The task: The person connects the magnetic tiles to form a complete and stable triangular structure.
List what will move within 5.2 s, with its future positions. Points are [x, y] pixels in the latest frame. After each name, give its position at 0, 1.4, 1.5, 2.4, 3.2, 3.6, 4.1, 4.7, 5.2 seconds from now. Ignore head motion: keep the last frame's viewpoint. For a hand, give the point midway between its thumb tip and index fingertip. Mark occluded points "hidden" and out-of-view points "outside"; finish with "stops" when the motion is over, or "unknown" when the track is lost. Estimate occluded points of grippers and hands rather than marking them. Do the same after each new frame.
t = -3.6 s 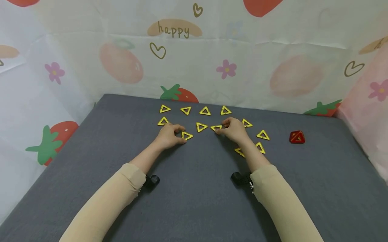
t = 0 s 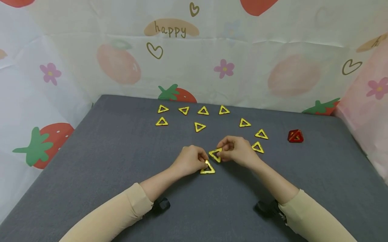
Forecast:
yellow and red triangular magnetic tile: [216, 155] [214, 163] [214, 163] [216, 166] stops
left hand: [205, 161] [204, 161] [204, 161] [206, 161] [206, 161] [195, 142] [158, 118] [161, 118] [164, 119]
right hand: [213, 150] [210, 157] [209, 158] [210, 164] stops

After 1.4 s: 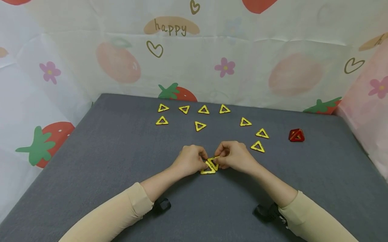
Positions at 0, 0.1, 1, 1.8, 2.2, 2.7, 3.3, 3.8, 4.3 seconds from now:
left hand: [205, 161] [205, 161] [207, 161] [206, 160] [196, 142] [158, 117] [162, 117] [164, 118] [164, 121]
right hand: [211, 157] [210, 157] [210, 163] stops

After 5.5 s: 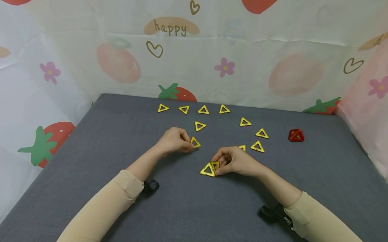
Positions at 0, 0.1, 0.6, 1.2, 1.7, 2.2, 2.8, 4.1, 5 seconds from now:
yellow and red triangular magnetic tile: [195, 143] [198, 146] [201, 153] [202, 158] [205, 164] [206, 164] [208, 168] stops
left hand: [190, 144] [193, 147] [196, 154] [197, 159] [199, 166] [202, 166] [205, 169] [205, 170] [189, 129]

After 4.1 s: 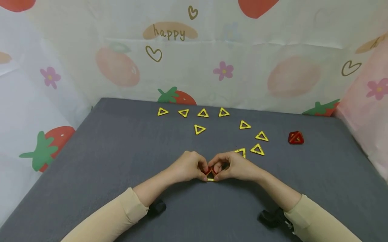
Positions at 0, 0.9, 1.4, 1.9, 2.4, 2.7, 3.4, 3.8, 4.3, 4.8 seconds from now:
yellow and red triangular magnetic tile: [199, 129] [199, 129] [199, 129] [200, 130] [200, 132] [197, 132] [200, 140] [200, 145] [203, 152] [207, 164]
left hand: [205, 173] [188, 132] [195, 127] [196, 129] [198, 131] [195, 133] [198, 136] [199, 144] [199, 147] [201, 161]

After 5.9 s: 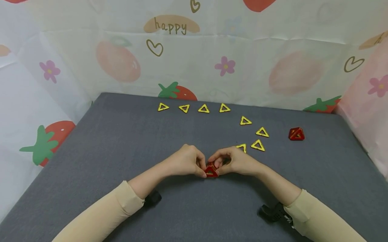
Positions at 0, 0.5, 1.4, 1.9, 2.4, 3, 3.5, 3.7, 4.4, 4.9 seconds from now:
yellow and red triangular magnetic tile: [211, 174] [211, 174] [211, 174] [211, 174] [211, 174] [211, 174] [211, 174] [211, 174] [221, 163] [265, 134]
yellow and red triangular magnetic tile: [214, 168] [214, 168] [214, 168] [214, 168] [215, 168] [215, 168] [215, 168] [214, 169] [225, 158] [270, 129]
yellow and red triangular magnetic tile: [208, 168] [208, 168] [209, 168] [210, 168] [209, 168] [209, 168] [208, 168] [208, 169] [218, 159] [262, 130]
yellow and red triangular magnetic tile: [210, 172] [211, 172] [211, 172] [211, 172] [212, 172] [212, 172] [212, 171] [212, 172] [222, 161] [267, 132]
left hand: [202, 171] [203, 172] [204, 169] [205, 166] [205, 168] [205, 169] [204, 166] [200, 164] [198, 165] [197, 166]
right hand: [208, 164] [208, 163] [209, 164] [208, 165] [208, 166] [208, 167] [208, 166] [208, 166] [218, 155] [261, 129]

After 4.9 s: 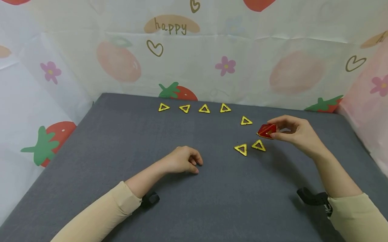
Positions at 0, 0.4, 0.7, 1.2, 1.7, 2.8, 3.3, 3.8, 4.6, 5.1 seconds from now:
yellow and red triangular magnetic tile: [266, 134] [307, 127] [319, 131] [319, 139] [317, 139] hidden [318, 139] stops
yellow and red triangular magnetic tile: [270, 129] [311, 123] [323, 126] [322, 135] [321, 135] hidden [321, 135] stops
yellow and red triangular magnetic tile: [263, 130] [303, 123] [315, 126] [315, 135] stops
yellow and red triangular magnetic tile: [268, 132] [308, 125] [320, 129] [320, 137] [319, 137] hidden [319, 137] stops
left hand: [198, 166] [198, 166] [199, 166] [198, 165] [199, 165] [200, 162] [223, 149] [237, 145] [240, 148] [233, 152]
right hand: [262, 129] [298, 122] [308, 124] [309, 130] [307, 130] [289, 115] [261, 132] [254, 138] [252, 142] [252, 142]

